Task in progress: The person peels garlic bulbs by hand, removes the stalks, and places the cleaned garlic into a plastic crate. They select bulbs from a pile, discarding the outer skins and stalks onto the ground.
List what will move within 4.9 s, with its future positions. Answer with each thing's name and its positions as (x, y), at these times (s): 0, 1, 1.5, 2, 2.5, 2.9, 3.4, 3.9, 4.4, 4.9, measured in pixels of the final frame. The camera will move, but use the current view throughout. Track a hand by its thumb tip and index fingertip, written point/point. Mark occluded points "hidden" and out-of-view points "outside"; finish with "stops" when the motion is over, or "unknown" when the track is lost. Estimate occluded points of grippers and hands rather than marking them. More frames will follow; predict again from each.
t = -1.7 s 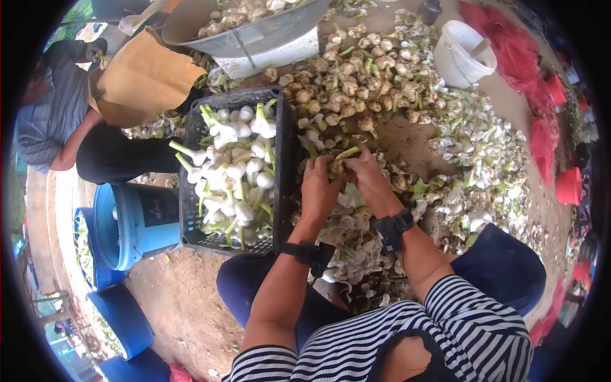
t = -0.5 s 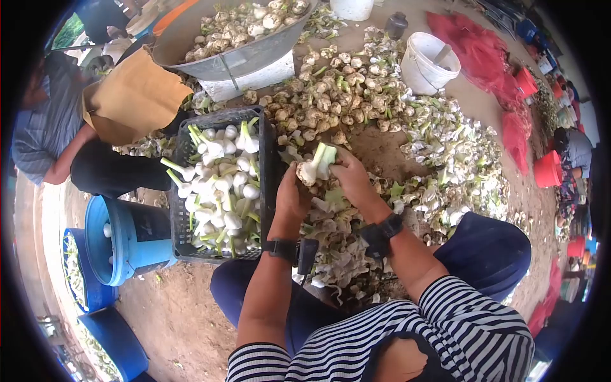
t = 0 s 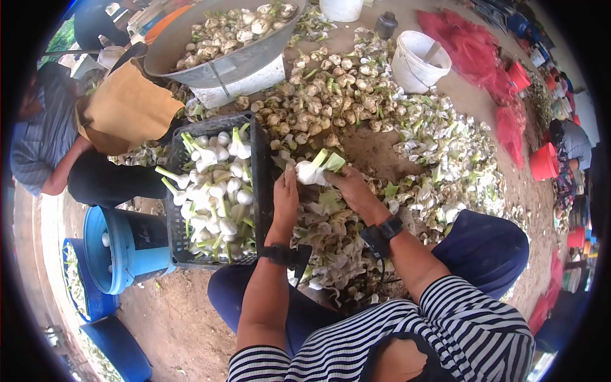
garlic bulb with green stalk: (307, 173) (286, 174) hidden hidden hidden hidden hidden hidden hidden hidden
garlic bulb with green stalk: hidden hidden hidden (308, 178) (323, 174) (315, 172) (318, 178) (320, 183) (298, 176) (278, 176)
left hand: (296, 165)/(299, 163) (269, 170)/(274, 167) (303, 172)/(310, 170) (313, 182)/(300, 170) (323, 182)/(319, 169) (314, 174)/(311, 165) (310, 175)/(301, 170) (303, 174)/(306, 176) (279, 171)/(289, 173) (258, 169)/(273, 166)
right hand: (326, 172)/(320, 167) (325, 229)/(308, 222) (344, 151)/(345, 150) (323, 174)/(322, 166) (333, 172)/(330, 164) (328, 165)/(321, 162) (327, 176)/(325, 170) (335, 186)/(331, 182) (333, 196)/(328, 175) (331, 166)/(331, 161)

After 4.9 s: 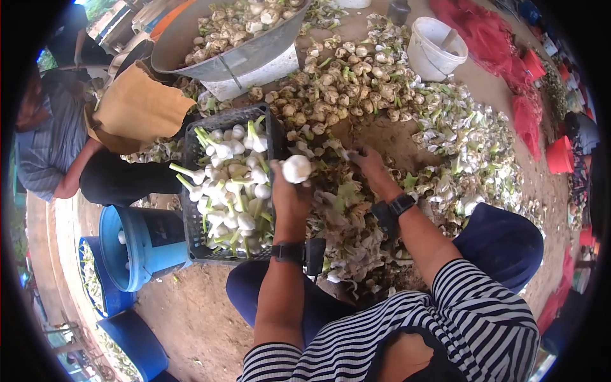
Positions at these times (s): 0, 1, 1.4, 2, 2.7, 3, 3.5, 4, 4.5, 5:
garlic bulb with green stalk: (296, 169) (247, 223) stops
garlic bulb with short stalk: (347, 156) (325, 171) (335, 166) (327, 160) (336, 174) (311, 162) hidden hidden hidden hidden
left hand: (275, 164)/(290, 160) (325, 173)/(317, 165) (336, 172)/(325, 160) (329, 164)/(323, 153) (328, 169)/(325, 164) (299, 160)/(304, 159) (258, 167)/(271, 158) (326, 163)/(330, 162) (334, 180)/(323, 163) (313, 164)/(321, 156)
right hand: (350, 158)/(350, 152) (337, 162)/(332, 152) (346, 162)/(340, 147) (339, 158)/(332, 153) (349, 166)/(347, 160) (340, 187)/(335, 186) (345, 162)/(342, 150) (313, 117)/(319, 117) (337, 165)/(335, 164) (349, 159)/(341, 151)

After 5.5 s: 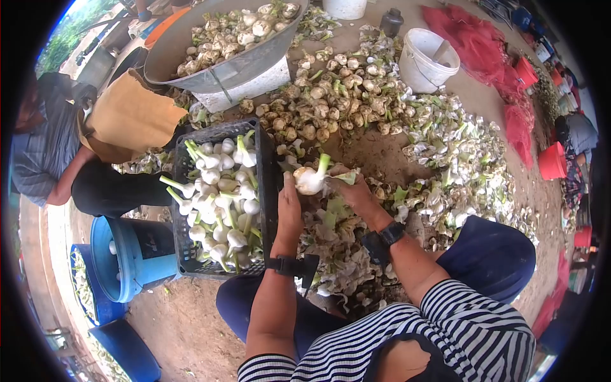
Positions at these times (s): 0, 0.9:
left hand: (295, 176)/(311, 177) (298, 176)/(299, 176)
right hand: (331, 177)/(325, 174) (331, 197)/(324, 178)

